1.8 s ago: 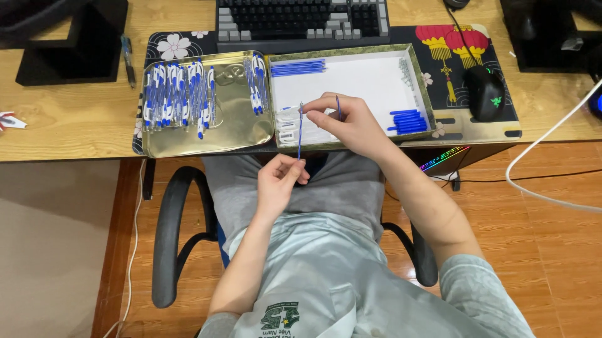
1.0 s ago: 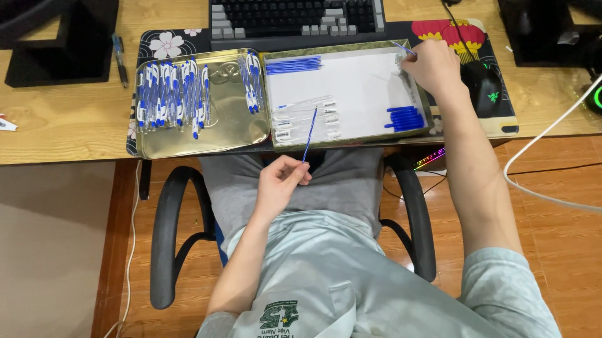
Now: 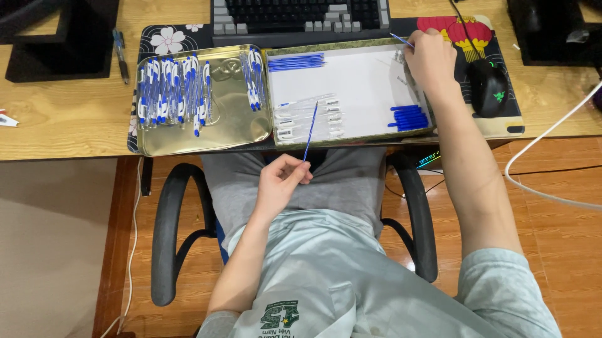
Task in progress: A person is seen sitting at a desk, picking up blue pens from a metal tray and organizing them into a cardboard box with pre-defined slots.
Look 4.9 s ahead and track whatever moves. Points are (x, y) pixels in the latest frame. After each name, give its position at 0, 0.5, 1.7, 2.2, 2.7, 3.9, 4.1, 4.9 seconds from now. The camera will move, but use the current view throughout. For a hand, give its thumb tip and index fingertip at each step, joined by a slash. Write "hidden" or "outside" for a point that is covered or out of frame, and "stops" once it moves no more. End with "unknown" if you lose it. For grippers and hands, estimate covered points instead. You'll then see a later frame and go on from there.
blue ink refill: (406, 41) (416, 48) (394, 69) (394, 70) (421, 54) (375, 115) (399, 103) (369, 166)
clear pen barrel with white clip: (250, 83) (250, 83) (250, 83) (250, 83) (250, 83) (347, 145) (342, 133) (300, 128)
left hand: (307, 165)/(307, 169) (308, 165)/(308, 169) (278, 71)/(288, 72) (274, 69)/(284, 71) (247, 72)/(237, 84) (334, 155)/(343, 143) (341, 155)/(344, 142) (325, 142)/(322, 131)
right hand: (408, 47)/(413, 46) (415, 59)/(417, 51) (387, 75)/(390, 74) (389, 78)/(393, 78) (417, 62)/(429, 80) (361, 121)/(356, 117) (381, 109)/(364, 99) (338, 148)/(333, 144)

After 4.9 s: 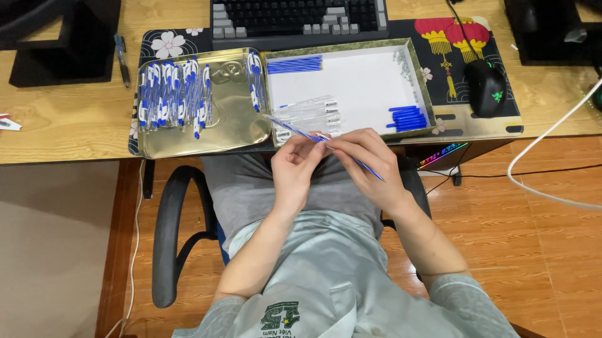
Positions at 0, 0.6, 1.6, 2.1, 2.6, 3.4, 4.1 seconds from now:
blue ink refill: (365, 167) (376, 143) (375, 136) (403, 131) (411, 110) (389, 93) (392, 25)
clear pen barrel with white clip: (296, 131) (308, 146) (292, 163) (276, 148) (263, 149) (320, 73) (351, 47)
blue pen plunger: hidden (340, 161) (344, 145) (374, 121) (402, 109) hidden hidden
left hand: (322, 144)/(319, 134) (331, 159)/(327, 148) (315, 154)/(311, 158) (289, 144)/(292, 140) (275, 146)/(284, 140) (323, 103)/(327, 107) (330, 111)/(336, 98)
right hand: (334, 149)/(329, 146) (365, 135)/(343, 138) (354, 141)/(350, 138) (385, 118)/(380, 112) (413, 114)/(405, 107) (377, 93)/(364, 92) (353, 37)/(352, 37)

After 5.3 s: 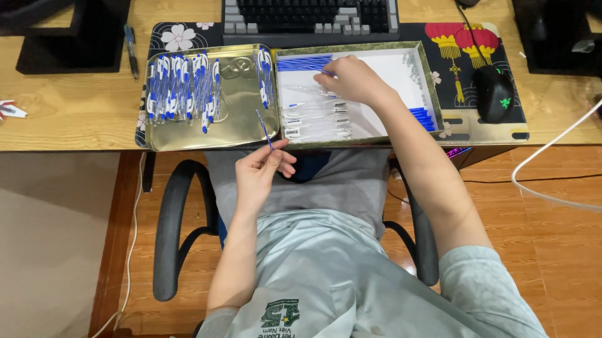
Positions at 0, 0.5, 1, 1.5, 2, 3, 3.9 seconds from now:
blue ink refill: (328, 73) (316, 81) (342, 57) (415, 46) (468, 34) (470, 89) (493, 99)
blue ink refill: (265, 131) (259, 119) (309, 99) (317, 74) (314, 74) (309, 75) (309, 75)
small metal spring: (259, 115) (251, 96) (317, 80) hidden hidden hidden hidden
left hand: (280, 149)/(287, 141) (272, 141)/(268, 138) (308, 117)/(301, 123) (299, 85)/(300, 78) (279, 73)/(285, 78) (230, 60)/(228, 62) (229, 53)/(227, 47)
right hand: (314, 77)/(335, 90) (319, 89)/(316, 93) (325, 71)/(320, 74) (422, 57)/(427, 66) (468, 41)/(472, 50) (472, 91)/(474, 76) (486, 92)/(482, 84)

